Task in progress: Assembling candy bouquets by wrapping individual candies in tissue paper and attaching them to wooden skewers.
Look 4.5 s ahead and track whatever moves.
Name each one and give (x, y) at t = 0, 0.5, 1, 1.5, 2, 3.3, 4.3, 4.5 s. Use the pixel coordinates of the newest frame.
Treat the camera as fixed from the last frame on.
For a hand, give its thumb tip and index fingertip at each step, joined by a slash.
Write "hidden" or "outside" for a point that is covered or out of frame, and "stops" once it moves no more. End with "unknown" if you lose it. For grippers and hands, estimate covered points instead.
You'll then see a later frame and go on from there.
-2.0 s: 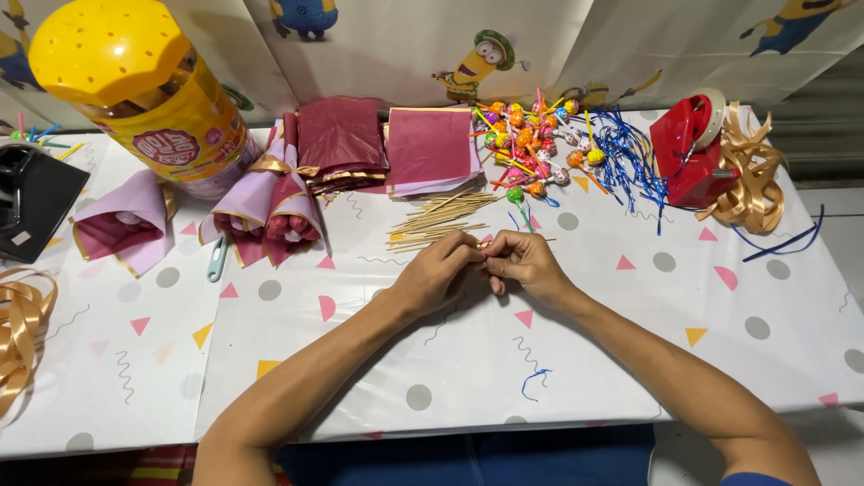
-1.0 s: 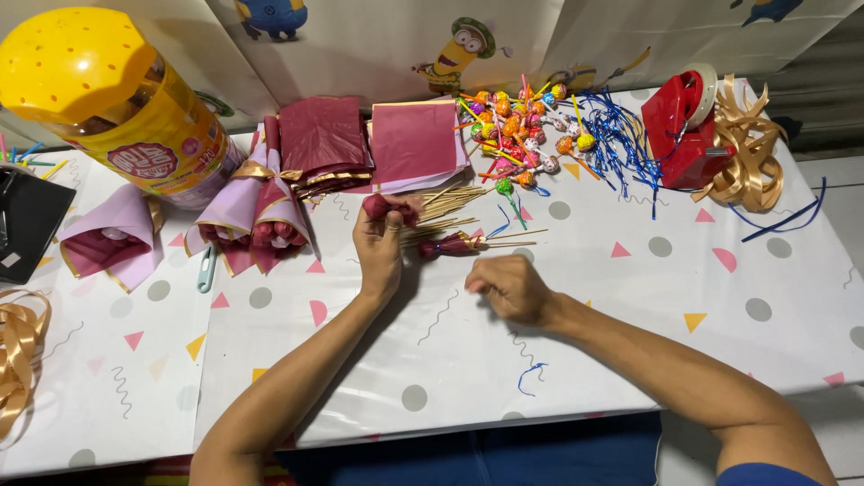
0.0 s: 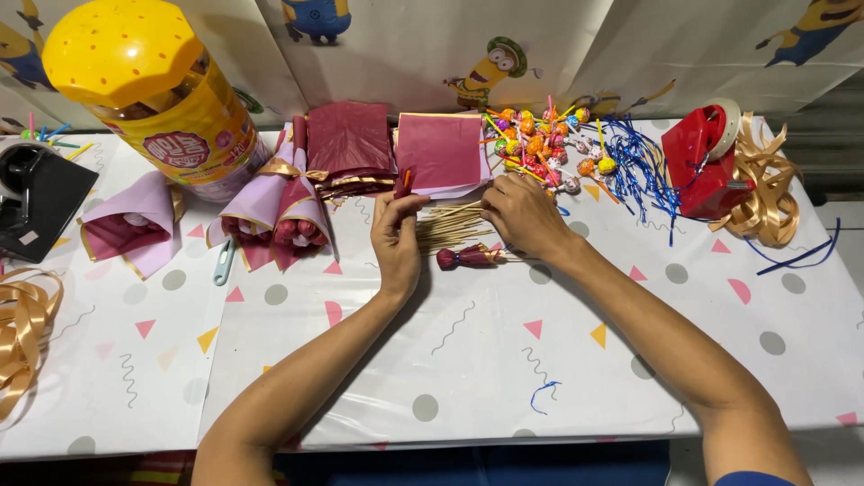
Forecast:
maroon tissue-wrapped lollipop: (401, 193) (409, 196) (437, 210) (451, 214) (443, 231) (456, 237) (470, 243) (478, 250)
wooden skewer: hidden (482, 201) (486, 213) (506, 199) (485, 217) (485, 230) (497, 237) (496, 237)
left hand: (414, 208)/(427, 199) (425, 215)/(435, 201) (460, 224)/(463, 219) (462, 229)/(473, 201) (463, 228)/(469, 210) (468, 236)/(474, 229) (480, 244)/(478, 237) (484, 250)/(491, 242)
right hand: (483, 214)/(488, 208) (503, 203)/(501, 199) (495, 219)/(493, 211) (514, 198)/(513, 194) (480, 219)/(472, 209) (487, 227)/(489, 232) (499, 228)/(504, 230) (500, 239)/(501, 238)

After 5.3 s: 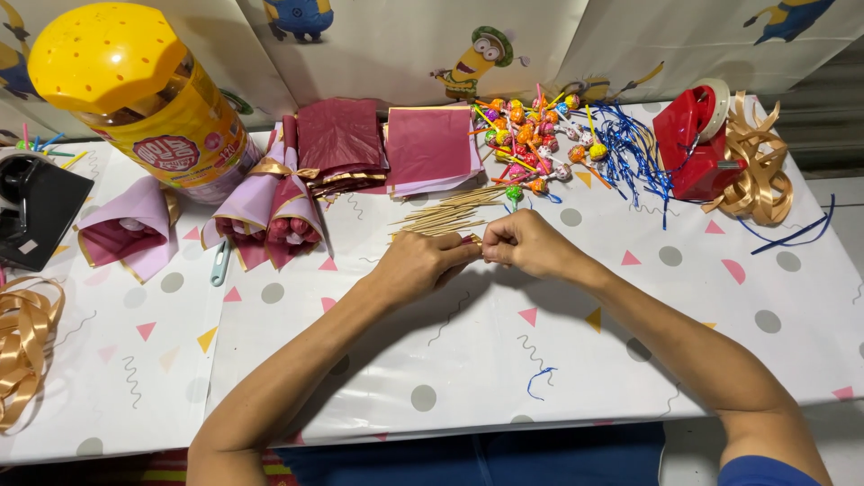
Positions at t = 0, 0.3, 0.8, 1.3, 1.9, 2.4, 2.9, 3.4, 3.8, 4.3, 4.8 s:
maroon tissue-wrapped lollipop: (464, 246) (455, 227) (458, 217) (471, 221) (465, 280) (462, 286) (454, 295) (456, 293) (460, 294) stops
gold-edged maroon wrapped lollipop on a skewer: (466, 248) (466, 248) (466, 248) (466, 248) (470, 265) (465, 274) (465, 277) (465, 277) (469, 277) stops
wooden skewer: (481, 225) (479, 224) (490, 214) (514, 217) hidden hidden hidden hidden hidden (522, 288) (522, 288)
left hand: (466, 255)/(481, 253) (464, 245)/(468, 201) (449, 220)/(445, 220) (429, 207)/(448, 179) (454, 286)/(459, 257) (458, 296)/(462, 268) (444, 328)/(448, 264) (440, 314)/(442, 274) (448, 314)/(463, 265) (411, 249)/(408, 244) (415, 242)/(410, 240)
right hand: (484, 252)/(489, 258) (490, 228)/(486, 228) (488, 218)/(482, 194) (497, 220)/(500, 213) (485, 283)/(488, 278) (472, 294)/(473, 281) (483, 282)/(481, 270) (484, 282)/(475, 278) (504, 267)/(488, 265) (516, 240)/(507, 236) (520, 227)/(514, 227)

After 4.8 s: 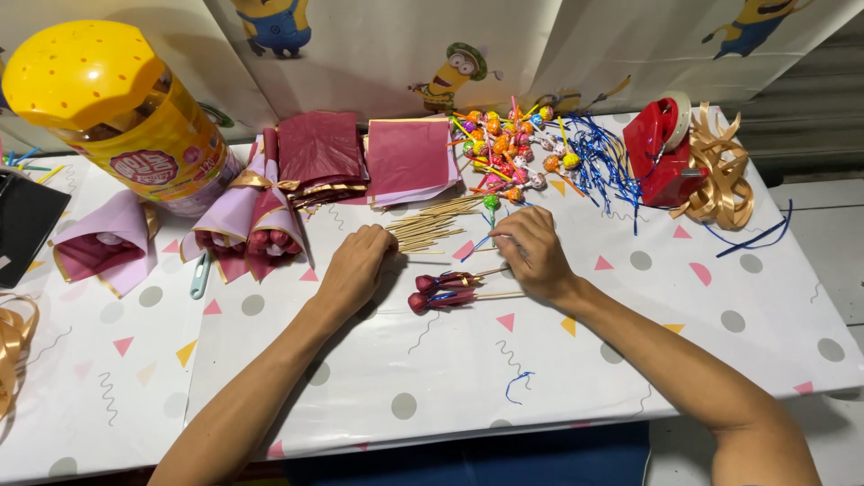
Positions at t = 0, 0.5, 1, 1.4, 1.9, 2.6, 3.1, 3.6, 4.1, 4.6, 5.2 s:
small round lollipop: hidden (547, 171) (558, 162) (571, 169) (572, 163) (503, 214) (445, 224) (448, 226) (436, 218) (434, 221) (428, 229)
maroon tissue paper sheet: (320, 147) (320, 147) (320, 147) (326, 140) (259, 93) (483, 202) (440, 233) (453, 234) (450, 229) (449, 227) (442, 239)
left hand: (396, 253)/(391, 251) (390, 246)/(397, 235) (347, 207)/(361, 186) (331, 162)/(323, 158) (240, 134)/(225, 140) (409, 238)/(475, 193) (436, 202)/(452, 200) (432, 210)/(442, 201) (437, 202)/(443, 194) (455, 223)/(456, 197) (427, 254)/(449, 237)
right hand: (497, 237)/(491, 236) (521, 175)/(539, 164) (563, 149)/(564, 156) (553, 160)/(560, 169) (570, 149)/(566, 149) (499, 217)/(496, 217) (465, 243)/(466, 258) (458, 239)/(451, 260) (454, 237)/(453, 264) (455, 249)/(463, 263) (444, 253)/(458, 265)

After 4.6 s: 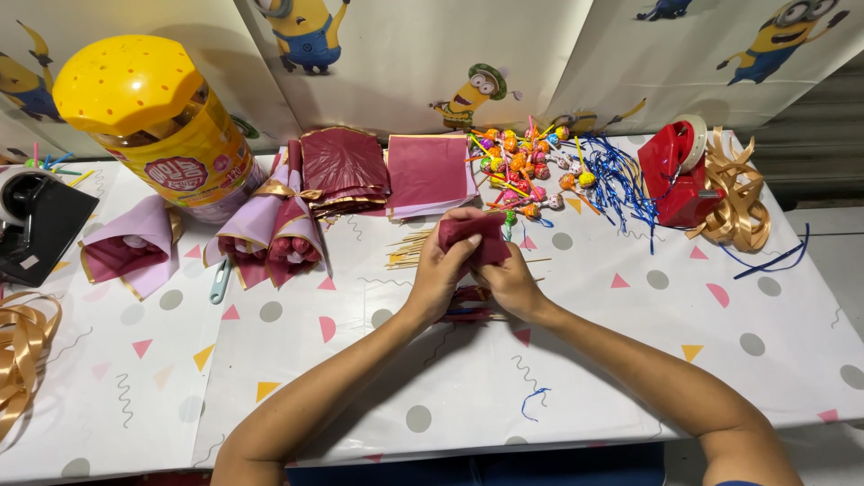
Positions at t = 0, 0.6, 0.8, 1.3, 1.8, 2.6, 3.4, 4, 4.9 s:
small round lollipop: (455, 234) (451, 241) (445, 249) (452, 254) hidden hidden hidden hidden hidden
maroon tissue paper sheet: (473, 239) (467, 251) (463, 257) (455, 257) (473, 246) (499, 247) (486, 247) (496, 243) (500, 256)
left hand: (477, 236)/(479, 210) (454, 264)/(472, 249) (477, 244)/(469, 261) (491, 245)/(475, 259) (463, 265)/(466, 228) (480, 247)/(489, 215) (486, 245)/(476, 265) (473, 243)/(472, 240) (493, 258)/(488, 271)
right hand: (473, 262)/(481, 276) (463, 266)/(477, 278) (467, 276)/(473, 286) (470, 272)/(471, 281) (469, 257)/(465, 230) (490, 245)/(492, 245) (483, 258)/(474, 229) (488, 224)/(494, 228) (499, 275)/(502, 242)

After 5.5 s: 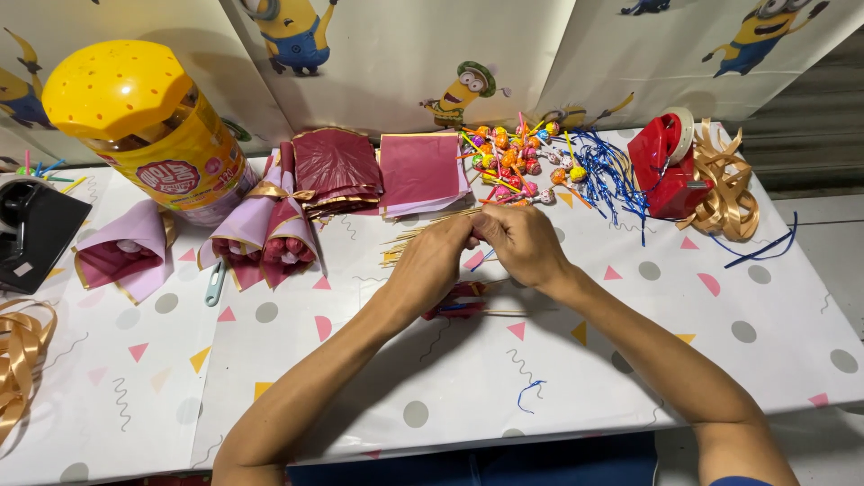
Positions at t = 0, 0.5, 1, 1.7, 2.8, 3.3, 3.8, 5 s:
maroon tissue paper sheet: (475, 232) (476, 243) (444, 212) (458, 217) (415, 206) (411, 209) (409, 207) (452, 223)
wooden skewer: hidden hidden hidden hidden hidden (463, 216) (474, 209) (515, 225)
left hand: (477, 240)/(471, 246) (486, 240)/(488, 241) (454, 208)/(475, 228) (461, 228)/(463, 222) (414, 203)/(423, 209) (410, 205)/(419, 211) (405, 203)/(414, 209) (446, 224)/(445, 230)
right hand: (469, 212)/(487, 241) (470, 223)/(491, 232) (463, 224)/(454, 238) (477, 221)/(487, 241) (495, 192)/(487, 201) (471, 235)/(478, 236) (492, 214)/(483, 204) (493, 228)/(504, 225)

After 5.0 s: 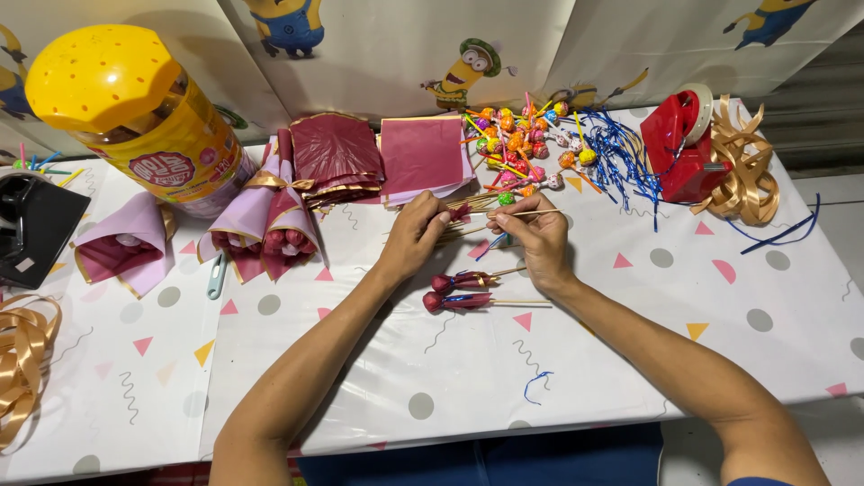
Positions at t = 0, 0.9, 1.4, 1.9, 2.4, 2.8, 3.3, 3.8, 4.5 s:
maroon tissue paper sheet: (454, 212) (414, 189) (418, 188) (420, 190) (421, 191) (455, 216) (477, 248) (476, 247) (476, 237)
blue metallic twist tie: hidden hidden (602, 165) (620, 161) (626, 159) (563, 172) (489, 239) (491, 223) (485, 239)
left hand: (448, 213)/(447, 219) (407, 191)/(415, 201) (411, 192)/(419, 202) (413, 194)/(420, 201) (415, 195)/(422, 202) (449, 218)/(449, 217) (476, 250)/(472, 244) (473, 245)/(469, 243) (477, 237)/(466, 234)
right hand: (497, 217)/(508, 213) (600, 170)/(601, 166) (602, 174)/(608, 171) (623, 165)/(624, 161) (620, 162)/(628, 157) (562, 171)/(556, 169) (486, 243)/(490, 234) (492, 224)/(491, 221) (481, 256)/(482, 221)

